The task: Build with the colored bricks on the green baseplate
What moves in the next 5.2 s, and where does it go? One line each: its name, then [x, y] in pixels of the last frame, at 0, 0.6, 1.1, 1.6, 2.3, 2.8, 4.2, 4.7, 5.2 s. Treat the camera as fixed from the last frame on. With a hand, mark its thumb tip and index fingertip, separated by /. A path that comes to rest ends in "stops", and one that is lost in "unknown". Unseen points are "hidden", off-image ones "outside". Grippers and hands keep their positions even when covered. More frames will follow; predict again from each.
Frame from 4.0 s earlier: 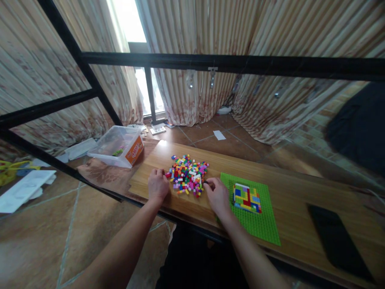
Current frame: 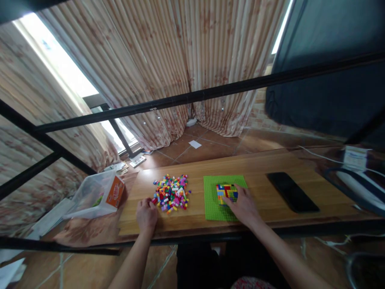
green baseplate with brick structure: [226, 197] [215, 198] stops
white brick: hidden hidden hidden [201, 191] [232, 188] [222, 183] [209, 186] stops
right hand: [225, 195]/[234, 184] [199, 190]/[194, 186] [181, 193]/[180, 194] [203, 191]/[201, 188] [235, 190]/[235, 187] [223, 183]/[224, 182] [210, 186]/[209, 187] [210, 186]/[209, 187] [214, 181]/[213, 178]

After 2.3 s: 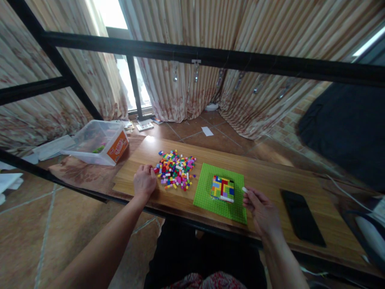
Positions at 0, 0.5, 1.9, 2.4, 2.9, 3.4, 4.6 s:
white brick: [245, 189] [236, 180] [217, 177] stops
right hand: [248, 192]/[246, 189] [238, 181]/[236, 179] [218, 178]/[215, 177] [218, 178]/[215, 178] [224, 175]/[222, 170] [192, 169]/[189, 167] [181, 171]/[178, 171]

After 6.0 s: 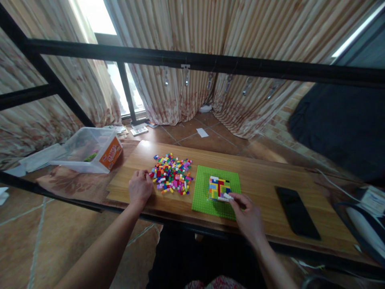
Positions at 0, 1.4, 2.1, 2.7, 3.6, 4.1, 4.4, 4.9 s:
white brick: [227, 196] [230, 183] stops
right hand: [231, 199]/[228, 196] [230, 186]/[228, 181] [228, 185]/[228, 180] [227, 187]/[227, 181] [226, 189]/[224, 181] [223, 184]/[220, 181] [191, 181]/[187, 180] [189, 181]/[187, 182]

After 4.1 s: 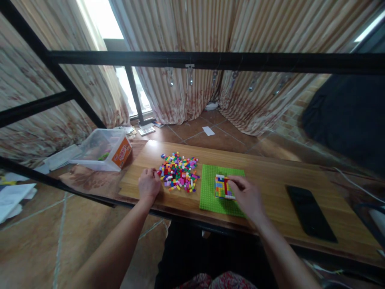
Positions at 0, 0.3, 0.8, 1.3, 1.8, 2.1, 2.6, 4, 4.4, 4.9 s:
small dark gray brick: hidden hidden hidden hidden hidden [198, 174] [193, 172] [227, 179] stops
right hand: [230, 182]/[226, 179] [198, 178]/[194, 178] [195, 179]/[193, 180] [195, 176]/[195, 180] [197, 174]/[194, 176] [196, 174]/[194, 175] [195, 172]/[192, 172] [226, 180]/[224, 179] stops

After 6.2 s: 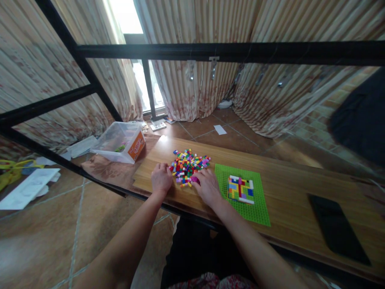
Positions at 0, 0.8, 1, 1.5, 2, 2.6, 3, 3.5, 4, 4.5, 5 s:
magenta brick: [194, 179] [252, 182] [249, 178] [243, 178] [242, 179] [240, 179] [239, 179] [240, 180] [248, 179] stops
right hand: [192, 182]/[192, 180] [250, 183]/[249, 180] [246, 179]/[245, 177] [244, 180]/[242, 180] [245, 180]/[240, 179] [243, 180]/[237, 180] [241, 180]/[236, 179] [241, 180]/[236, 179] [252, 180]/[248, 175] [235, 198]/[231, 192] [222, 194]/[221, 189]

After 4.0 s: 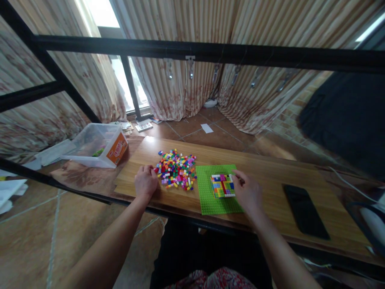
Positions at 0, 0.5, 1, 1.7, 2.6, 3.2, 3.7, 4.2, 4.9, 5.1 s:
lime green brick: hidden hidden hidden [196, 184] [237, 173] [236, 175] [235, 175] stops
right hand: [233, 176]/[230, 172] [219, 196]/[215, 189] [207, 192]/[206, 188] [198, 181]/[198, 182] [236, 174]/[230, 168] [235, 174]/[227, 172] [234, 176]/[227, 171] [228, 167]/[223, 165] [193, 165]/[188, 164] [193, 167]/[190, 166]

